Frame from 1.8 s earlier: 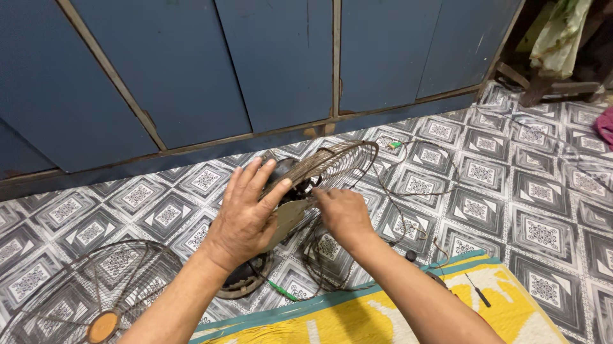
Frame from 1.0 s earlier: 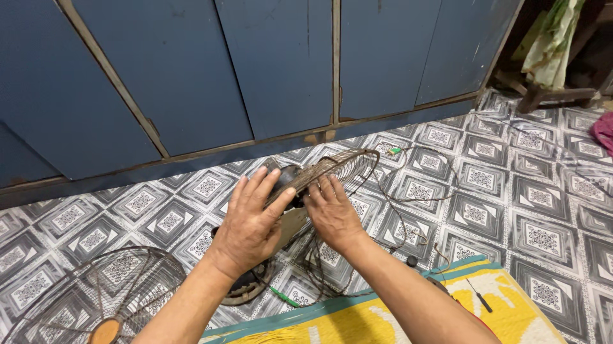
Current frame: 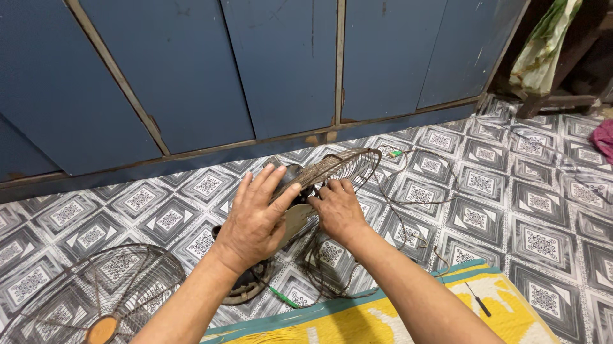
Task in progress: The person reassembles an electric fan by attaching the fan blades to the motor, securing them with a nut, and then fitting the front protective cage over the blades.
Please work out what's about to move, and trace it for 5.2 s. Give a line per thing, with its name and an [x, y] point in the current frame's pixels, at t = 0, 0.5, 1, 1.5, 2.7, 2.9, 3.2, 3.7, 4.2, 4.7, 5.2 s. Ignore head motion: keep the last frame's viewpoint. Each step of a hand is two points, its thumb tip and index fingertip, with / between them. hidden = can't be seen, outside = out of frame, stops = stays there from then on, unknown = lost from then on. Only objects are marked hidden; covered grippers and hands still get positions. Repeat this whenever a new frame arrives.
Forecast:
electric fan with rear wire cage: [299, 196] [300, 196] [304, 195] [305, 196] [304, 201] [309, 203] stops
small dark green screwdriver: hidden hidden [404, 304] [404, 304] [404, 304] [404, 304] [404, 304] [411, 306] [370, 224] [340, 211] [338, 206]
left hand: [280, 218]/[298, 183] [278, 221]/[303, 185] [276, 224]/[303, 186] [275, 225]/[303, 186] [280, 229]/[309, 192] [283, 230]/[312, 194] [282, 228]/[313, 190] [281, 224]/[314, 190] [280, 227]/[310, 191] [277, 227]/[307, 192] [277, 228]/[305, 193]
right hand: [324, 208]/[312, 201] [320, 206]/[314, 203] [329, 199]/[322, 194] [324, 206]/[322, 206] [317, 200]/[317, 200] [344, 198]/[337, 190] [399, 256]/[373, 244] [413, 308]/[413, 302] [365, 228]/[365, 215] [347, 213]/[348, 199] [340, 211]/[340, 199]

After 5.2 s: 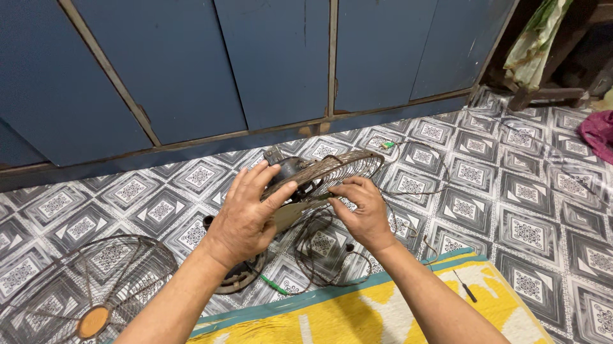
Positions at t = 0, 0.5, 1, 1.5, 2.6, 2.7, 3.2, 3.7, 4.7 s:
small dark green screwdriver: [326, 195] [325, 193] [324, 193] [324, 192] [322, 192] [322, 192] [320, 190] [314, 196] [310, 192]
left hand: [267, 218]/[295, 183] [267, 218]/[296, 184] [265, 218]/[295, 184] [265, 217]/[295, 184] [263, 217]/[293, 183] [263, 217]/[292, 183] [263, 217]/[293, 183] [261, 213]/[287, 176] [262, 210]/[285, 174]
right hand: [330, 201]/[331, 189] [329, 199]/[330, 187] [329, 199]/[330, 186] [329, 198]/[329, 186] [328, 196]/[329, 186] [328, 196]/[329, 186] [326, 193]/[329, 179] [323, 200]/[323, 189] [318, 196]/[315, 183]

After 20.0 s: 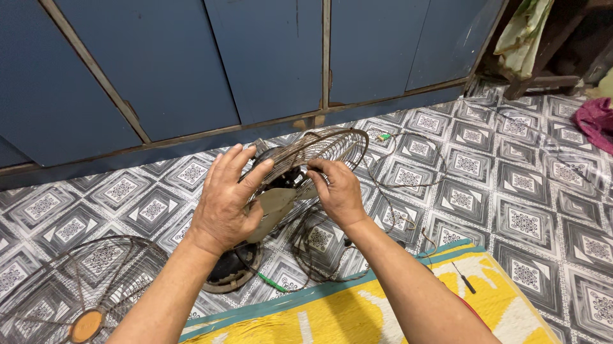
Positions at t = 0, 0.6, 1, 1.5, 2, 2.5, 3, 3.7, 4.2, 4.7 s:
right hand: [309, 173]/[310, 163] [309, 173]/[311, 163] [308, 173]/[310, 165] [307, 174]/[309, 164] [309, 171]/[311, 161] [310, 171]/[311, 161] [306, 170]/[309, 158] [310, 169]/[305, 156] [303, 170]/[309, 163] [301, 163]/[311, 156]

